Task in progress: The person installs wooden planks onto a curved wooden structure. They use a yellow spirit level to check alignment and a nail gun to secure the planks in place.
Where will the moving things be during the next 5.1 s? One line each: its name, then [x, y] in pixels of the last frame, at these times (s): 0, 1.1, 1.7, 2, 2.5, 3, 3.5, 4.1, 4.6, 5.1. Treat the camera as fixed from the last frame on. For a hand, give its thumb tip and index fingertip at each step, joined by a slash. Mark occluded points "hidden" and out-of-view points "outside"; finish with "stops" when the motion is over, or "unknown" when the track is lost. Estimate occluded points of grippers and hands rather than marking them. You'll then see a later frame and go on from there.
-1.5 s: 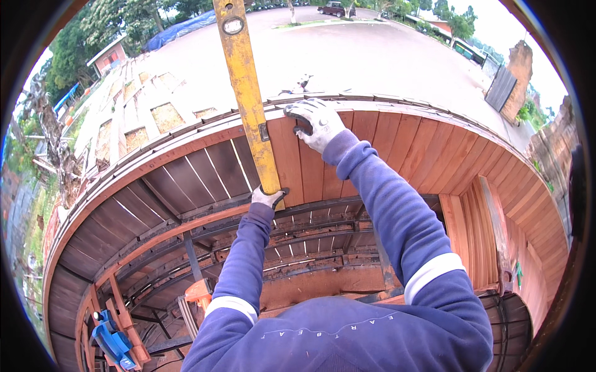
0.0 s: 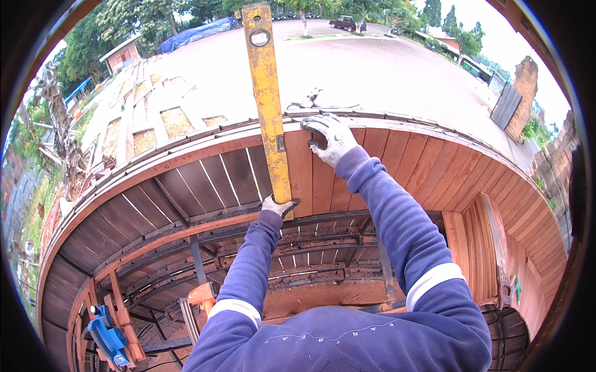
yellow spirit level: [270, 116] [256, 119] [279, 117] [267, 117] [275, 127] [276, 162] stops
reddish wooden plank: [300, 174] [301, 173] [308, 173] [300, 174] [316, 206] [334, 284] outside outside outside hidden
blue electric planer: [108, 337] [108, 337] [108, 337] [108, 337] [108, 337] [108, 337] [108, 337] [114, 333] [114, 332] outside
left hand: [294, 202]/[287, 196] [284, 201]/[280, 198] [298, 195]/[288, 183] [280, 180]/[273, 166] [285, 205]/[266, 192] [334, 306]/[315, 286] outside outside outside unknown
right hand: [312, 143]/[306, 124] [308, 141]/[303, 114] [318, 143]/[311, 122] [307, 144]/[302, 122] [342, 198]/[339, 176] [375, 265]/[365, 237] [211, 350]/[181, 337] [105, 326]/[100, 310] [97, 323]/[93, 316] outside

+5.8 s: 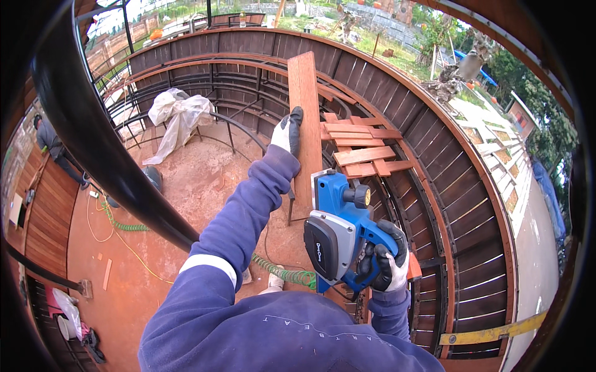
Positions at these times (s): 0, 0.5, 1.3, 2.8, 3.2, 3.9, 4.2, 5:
reddish wooden plank: [305, 135] [312, 137] [292, 159] [309, 186] [264, 210] [249, 229] [247, 222] [244, 218]
blue electric planer: [343, 232] [345, 215] [373, 180] [350, 174] [375, 151] [373, 164] [368, 156] [356, 151]
left hand: [298, 107]/[307, 119] [304, 126]/[315, 135] [285, 144]/[291, 153] [307, 178]/[312, 183] [260, 204]/[260, 206] [247, 218]/[247, 224] [245, 209]/[244, 218] [241, 209]/[239, 217]
right hand: [384, 249]/[383, 223] [388, 226]/[388, 202] [420, 193]/[416, 170] [400, 179]/[399, 156] [413, 149]/[417, 137] [388, 141]/[396, 139] [390, 131]/[398, 134] [377, 135]/[385, 138]

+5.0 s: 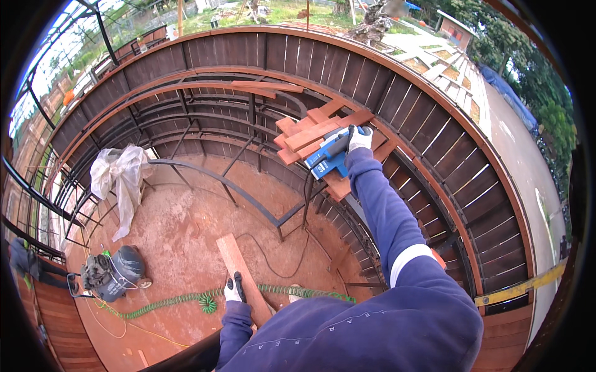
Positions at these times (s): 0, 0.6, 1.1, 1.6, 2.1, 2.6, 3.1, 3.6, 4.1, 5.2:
yellow spirit level: [521, 288] [521, 288] [521, 288] [521, 288] [521, 288] [521, 288] [521, 288] [521, 288] [521, 288] [530, 267]
reddish wooden plank: [244, 279] [244, 272] [241, 272] [241, 273] [244, 266] [329, 206] [458, 295] [481, 320] [503, 326] [509, 303]
blue electric planer: [331, 153] [318, 172] [317, 179] [343, 149] [348, 155] stops
left hand: [237, 274]/[239, 279] [238, 268]/[242, 271] [236, 268]/[240, 272] [233, 268]/[237, 272] [235, 258]/[240, 260] [335, 218]/[338, 216] [459, 293]/[464, 280] [486, 314]/[485, 312] [496, 325]/[496, 320] [498, 297]/[501, 288]
right hand: [350, 127]/[359, 127] [311, 150]/[326, 136] [319, 166]/[321, 142] [351, 135]/[345, 119] [358, 138]/[373, 114] outside/[480, 340] outside/[504, 353] [455, 369]/[462, 360] [515, 330]/[518, 326] [518, 301]/[528, 302]

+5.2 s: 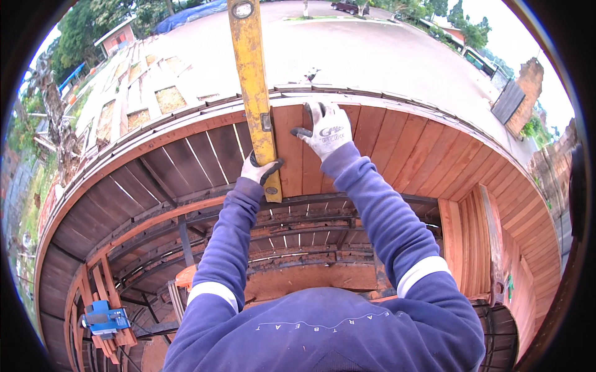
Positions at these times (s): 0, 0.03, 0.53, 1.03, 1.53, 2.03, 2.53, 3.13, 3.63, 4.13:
right hand: [294, 132]/[309, 104] [295, 130]/[309, 99] [309, 117]/[296, 97] [305, 120]/[296, 97] [304, 124]/[296, 97] [305, 124]/[296, 94] [307, 126]/[297, 98] [305, 125]/[297, 96] [301, 124]/[295, 99] [300, 124]/[295, 99]

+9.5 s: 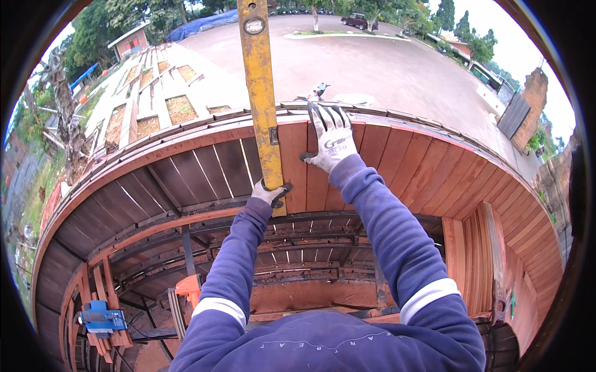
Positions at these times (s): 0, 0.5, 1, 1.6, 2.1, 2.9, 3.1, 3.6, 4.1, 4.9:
yellow spirit level: [264, 110] [261, 110] [210, 165] [173, 324] [184, 371] [153, 331] [131, 300] [184, 156] [251, 123] [267, 123]
left hand: [283, 189]/[279, 179] [284, 180]/[259, 159] [246, 228]/[217, 203] [237, 356]/[216, 353] outside [253, 361]/[223, 358] [242, 337]/[214, 328] [249, 214]/[220, 197] [279, 169]/[262, 157] [286, 171]/[277, 160]
right hand: [303, 156]/[313, 106] [303, 155]/[313, 104] [304, 154]/[316, 102] [302, 151]/[306, 99] [303, 148]/[300, 99] [302, 150]/[300, 104] [303, 152]/[303, 102] [302, 156]/[305, 106] [304, 156]/[310, 108] [305, 157]/[303, 111]

